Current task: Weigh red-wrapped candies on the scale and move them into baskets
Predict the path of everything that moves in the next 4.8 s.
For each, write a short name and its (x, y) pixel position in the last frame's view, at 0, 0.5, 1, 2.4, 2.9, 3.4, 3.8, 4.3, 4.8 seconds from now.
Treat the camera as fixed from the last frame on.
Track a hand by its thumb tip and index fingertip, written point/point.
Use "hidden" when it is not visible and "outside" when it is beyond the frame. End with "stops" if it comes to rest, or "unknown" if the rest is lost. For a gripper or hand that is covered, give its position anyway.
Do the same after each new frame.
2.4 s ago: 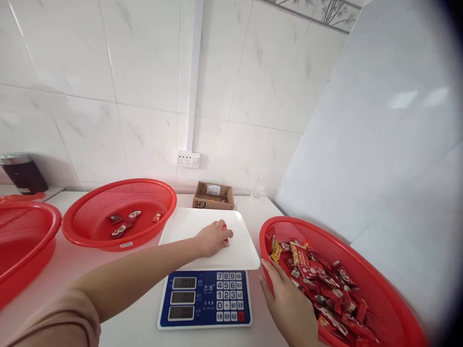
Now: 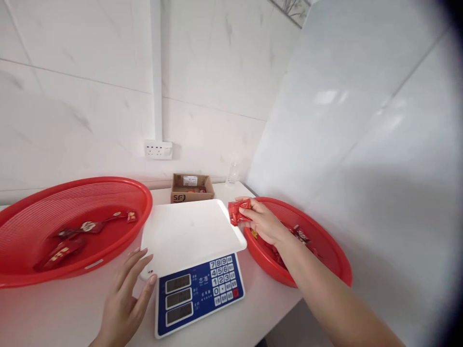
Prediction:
large red snack packet with yellow print: (238, 211) (196, 224) (186, 235) stops
yellow wrapped candy: (254, 232) (254, 232) (254, 232) (254, 232) (257, 226) (255, 219) (252, 211) (211, 218) (210, 222)
red candy with white dots: hidden hidden hidden hidden hidden hidden (244, 209) (217, 241) (217, 241)
left hand: (151, 276)/(152, 258) (147, 276)/(148, 258) (141, 273)/(142, 255) (145, 277)/(146, 261) (147, 276)/(149, 260) (147, 275)/(151, 262) (145, 274)/(150, 261) stops
right hand: (240, 207)/(235, 200) (188, 234)/(186, 215) (171, 251)/(180, 227) (251, 240)/(251, 219) (252, 229)/(252, 225) unknown

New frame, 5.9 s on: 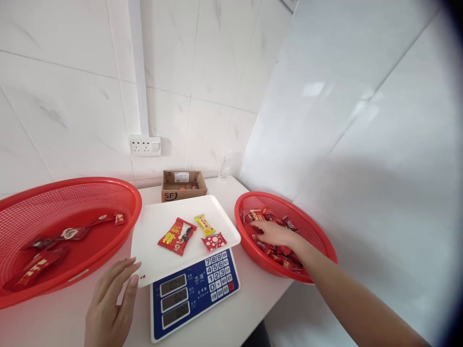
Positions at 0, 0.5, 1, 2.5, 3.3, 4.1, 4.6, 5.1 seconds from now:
red candy with white dots: (214, 241) (214, 241) (214, 241) (210, 236) (222, 230) (225, 231) (221, 231) (218, 232)
red candy with white label: hidden hidden hidden (196, 247) (204, 241) (184, 241) (191, 242) (197, 252)

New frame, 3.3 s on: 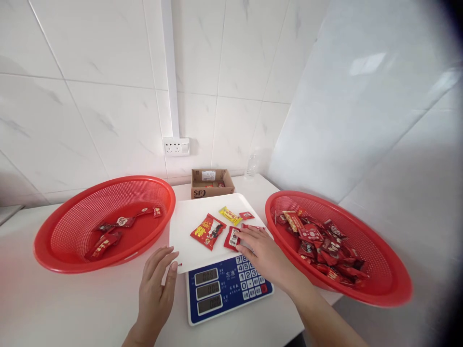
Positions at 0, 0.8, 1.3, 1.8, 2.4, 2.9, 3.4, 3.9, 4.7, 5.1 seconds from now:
red candy with white label: (233, 238) (214, 236) (221, 238) (228, 248) stops
right hand: (237, 246)/(232, 234) (206, 256)/(202, 237) (237, 248)/(235, 237) (233, 260)/(226, 246) (294, 258)/(291, 245) (294, 257)/(291, 244) (298, 248)/(287, 244) (302, 258)/(289, 258) (303, 249)/(291, 237) (309, 261)/(298, 252)

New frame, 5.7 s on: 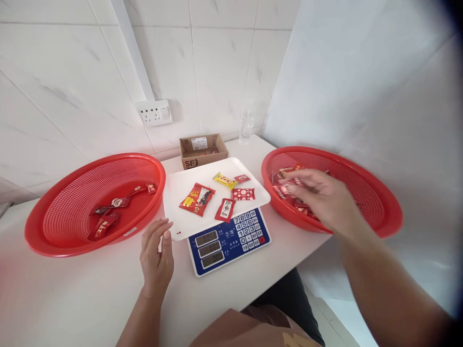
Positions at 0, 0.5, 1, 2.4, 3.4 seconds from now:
small red candy: (242, 178) (241, 179) (241, 179) (282, 218) (280, 221)
slim red and white candy: (284, 187) (225, 187) (225, 195) stops
right hand: (287, 186)/(285, 177) (233, 184)/(223, 175) (243, 181)/(236, 173) (278, 210)/(275, 213) (276, 210)/(271, 216)

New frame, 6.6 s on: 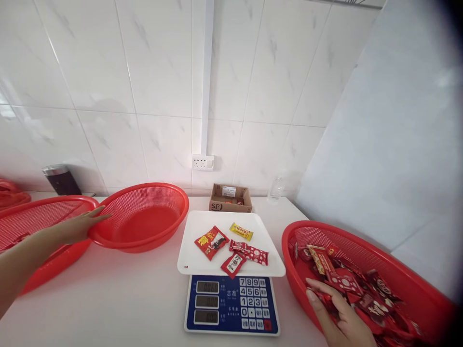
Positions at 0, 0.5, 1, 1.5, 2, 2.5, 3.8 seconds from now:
large red snack packet with yellow print: (212, 242) (212, 242) (212, 242) (209, 235) (149, 234) stops
yellow wrapped candy: (241, 231) (241, 231) (241, 231) (241, 231) (241, 231) (241, 231) (232, 218)
red candy with white dots: (257, 255) (257, 255) (257, 255) (257, 255) (257, 255) (258, 244) (169, 226)

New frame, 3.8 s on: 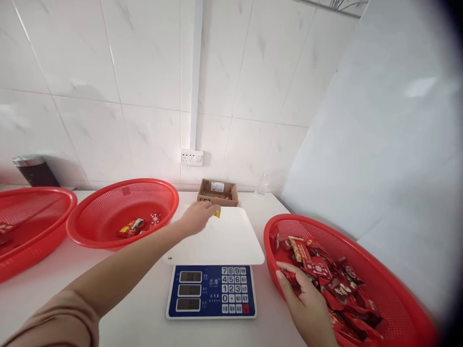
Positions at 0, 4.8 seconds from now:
small red candy: (289, 278) (228, 242)
right hand: (280, 272)/(277, 266) (321, 283)/(326, 258)

